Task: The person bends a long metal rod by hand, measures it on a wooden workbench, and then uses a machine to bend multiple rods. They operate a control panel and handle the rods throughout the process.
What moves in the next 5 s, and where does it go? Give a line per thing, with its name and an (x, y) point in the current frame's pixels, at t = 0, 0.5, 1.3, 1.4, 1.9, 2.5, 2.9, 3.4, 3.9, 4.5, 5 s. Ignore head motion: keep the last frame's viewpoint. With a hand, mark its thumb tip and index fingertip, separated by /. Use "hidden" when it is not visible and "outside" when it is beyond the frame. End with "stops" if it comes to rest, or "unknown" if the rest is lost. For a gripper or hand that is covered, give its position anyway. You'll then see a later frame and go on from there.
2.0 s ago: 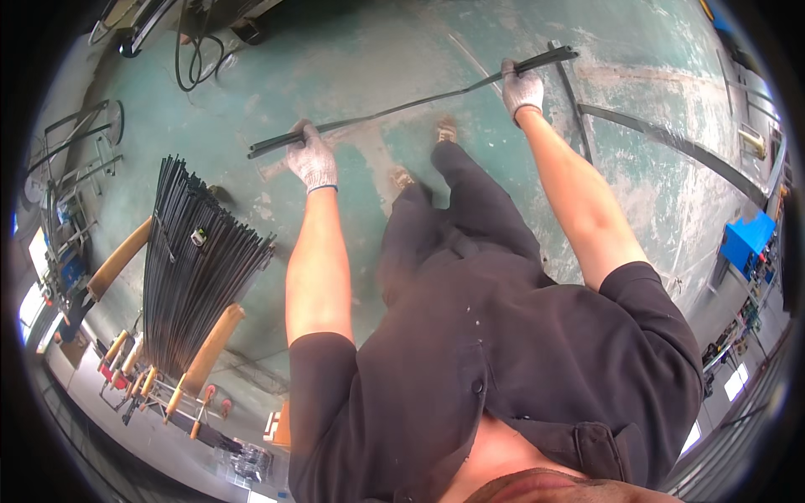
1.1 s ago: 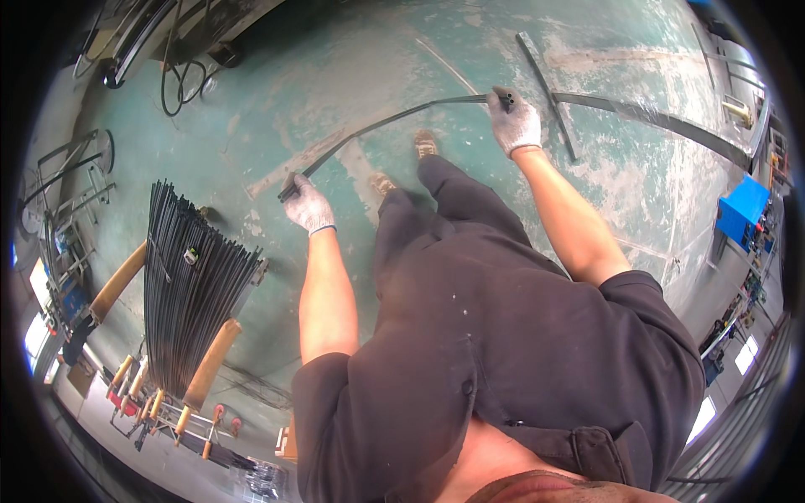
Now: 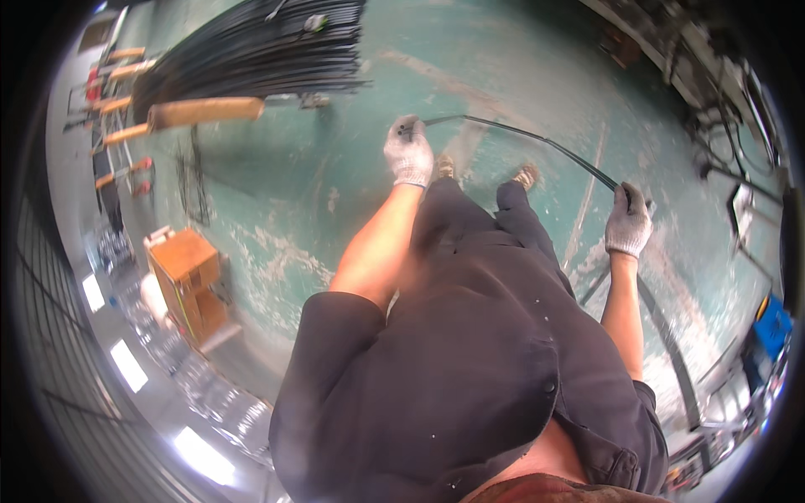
U-shaped black metal rod: (506, 127) (333, 174) (240, 241) (236, 247) (217, 239) stops
U-shaped black metal rod: (506, 126) (333, 173) (240, 240) (236, 247) (216, 239) stops
left hand: (417, 124)/(415, 119) (289, 202)/(285, 201) (226, 272)/(231, 272) (221, 276)/(224, 275) (210, 269)/(213, 268) (212, 264)/(217, 264) stops
right hand: (620, 188)/(625, 184) (441, 146)/(447, 138) (240, 193)/(243, 183) (232, 200)/(235, 192) (212, 201)/(214, 195) (209, 207)/(212, 201) (206, 207)/(209, 201) (209, 205)/(212, 200) (210, 204)/(212, 198) stops

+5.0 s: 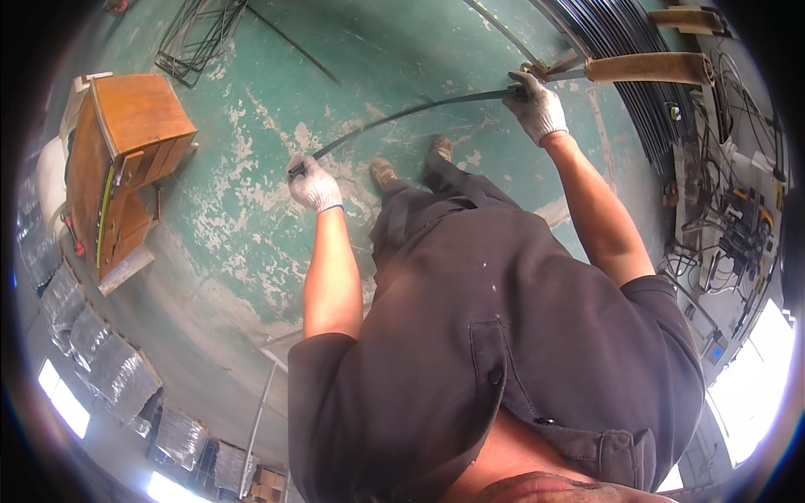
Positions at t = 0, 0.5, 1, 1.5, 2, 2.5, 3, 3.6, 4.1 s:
U-shaped black metal rod: (400, 114) (392, 116) (391, 117) (392, 116) (393, 116) (393, 115) (385, 118) (423, 99) (393, 113)
U-shaped black metal rod: (400, 113) (392, 115) (391, 116) (392, 115) (393, 113) (397, 103) (382, 66) (370, 90) (367, 96)
left hand: (305, 156)/(304, 159) (306, 162)/(302, 164) (308, 160)/(311, 166) (307, 157)/(309, 163) (310, 160)/(308, 162) (319, 171)/(318, 172) (324, 172)/(322, 169) (341, 169)/(332, 159) (335, 167)/(332, 163)
right hand: (507, 98)/(510, 74) (503, 93)/(510, 84) (506, 89)/(508, 84) (507, 88)/(506, 85) (514, 52)/(515, 54) (509, 15)/(519, 20) (434, 44)/(447, 42) (330, 184)/(331, 177) (478, 51)/(479, 34)

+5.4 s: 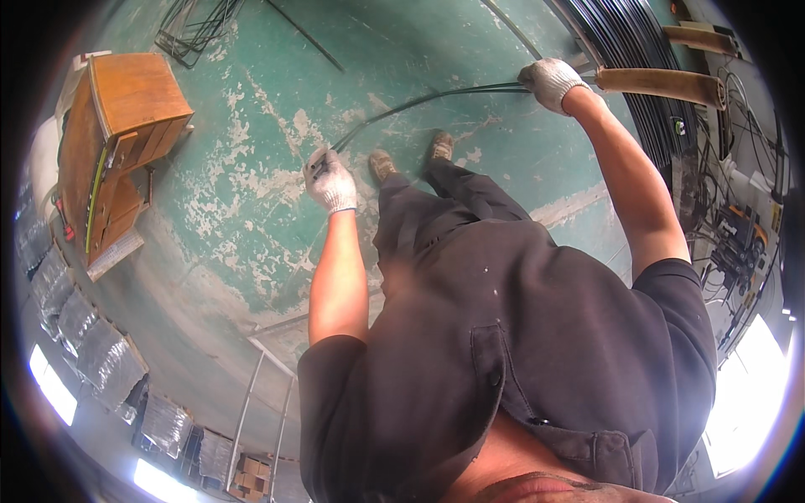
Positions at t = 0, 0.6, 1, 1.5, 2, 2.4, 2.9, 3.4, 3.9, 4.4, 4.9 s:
left hand: (330, 150)/(325, 149) (329, 146)/(325, 147) (326, 146)/(325, 147) (319, 141)/(319, 146) (312, 137)/(314, 141) (316, 138)/(313, 140) (317, 136)/(315, 137) (314, 133)/(313, 136) (321, 126)/(319, 128) (315, 122)/(314, 123) (316, 116)/(314, 115)
right hand: (536, 83)/(525, 79) (542, 85)/(529, 81) (529, 86)/(529, 81) (517, 86)/(519, 84) (517, 78)/(519, 82) (518, 76)/(522, 85) (517, 75)/(520, 85) (509, 72)/(515, 79) (517, 70)/(521, 79) (512, 76)/(517, 83) (510, 67)/(515, 74)

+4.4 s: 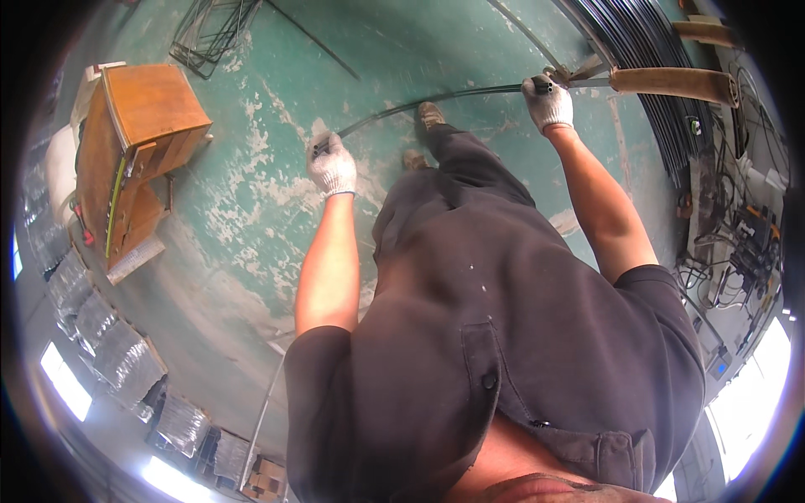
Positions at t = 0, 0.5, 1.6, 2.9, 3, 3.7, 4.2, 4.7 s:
left hand: (331, 134)/(330, 134) (332, 127)/(330, 126) (327, 122)/(328, 126) (323, 124)/(322, 126) (323, 124)/(322, 126) (319, 121)/(321, 127) (323, 125)/(322, 127) (320, 129)/(319, 131)
right hand: (525, 81)/(531, 88) (523, 72)/(528, 79) (519, 71)/(526, 78) (517, 67)/(523, 71) (516, 67)/(522, 71) (504, 69)/(511, 72) (505, 74)/(512, 79) (500, 77)/(508, 83)

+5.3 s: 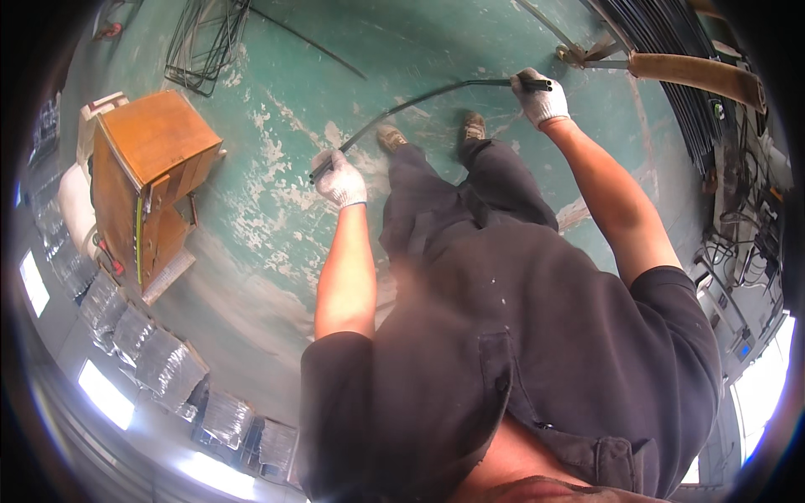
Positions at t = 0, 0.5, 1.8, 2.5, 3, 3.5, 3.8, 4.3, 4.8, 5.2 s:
U-shaped black metal rod: (423, 98) (427, 100) (422, 103) (428, 101) (431, 99) (427, 99) (435, 81) (484, 15) outside outside
U-shaped black metal rod: (423, 97) (423, 95) (424, 95) (424, 96) (425, 95) (427, 96) (435, 84) (470, 37) (484, 33) (482, 32)
left hand: (334, 152)/(333, 152) (329, 146)/(328, 149) (330, 137)/(328, 139) (330, 143)/(327, 144) (329, 139)/(328, 140) (330, 135)/(327, 134) (318, 101)/(316, 100) outside outside outside
right hand: (511, 77)/(520, 80) (503, 71)/(512, 75) (512, 71)/(521, 73) (509, 75)/(517, 76) (510, 73)/(518, 76) (511, 67)/(514, 66) (538, 58)/(539, 60) (590, 50)/(588, 54) (603, 37)/(603, 42) (609, 42)/(611, 46)

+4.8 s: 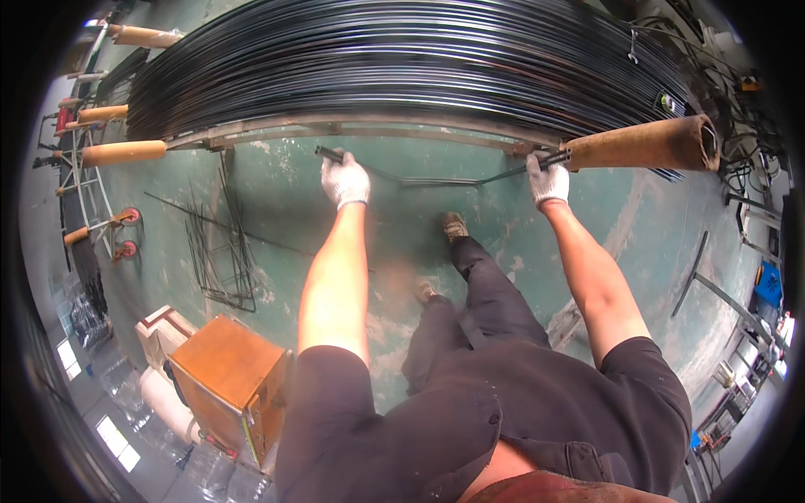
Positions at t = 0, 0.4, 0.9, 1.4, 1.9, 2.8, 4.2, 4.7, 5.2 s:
U-shaped black metal rod: (440, 182) (435, 179) (445, 275) (395, 317) (384, 384) (384, 433) (234, 368) (225, 372) (209, 371)
green and black tape measure: (669, 106) (669, 106) (669, 106) (669, 106) (658, 101) (509, 237) (186, 324) (181, 351) hidden
left hand: (348, 155)/(343, 153) (347, 161)/(344, 159) (322, 238)/(324, 242) (278, 316)/(276, 321) (293, 367)/(289, 369) (272, 460)/(283, 455) (252, 444)/(254, 445) (244, 415)/(250, 419) (228, 390)/(228, 395)
right hand: (529, 156)/(533, 156) (537, 159)/(541, 157) (555, 103)/(549, 110) (643, 185)/(646, 184) (646, 104)/(658, 97) (497, 239)/(499, 230) (188, 329)/(190, 316) (184, 352)/(186, 343) (186, 361)/(184, 353)

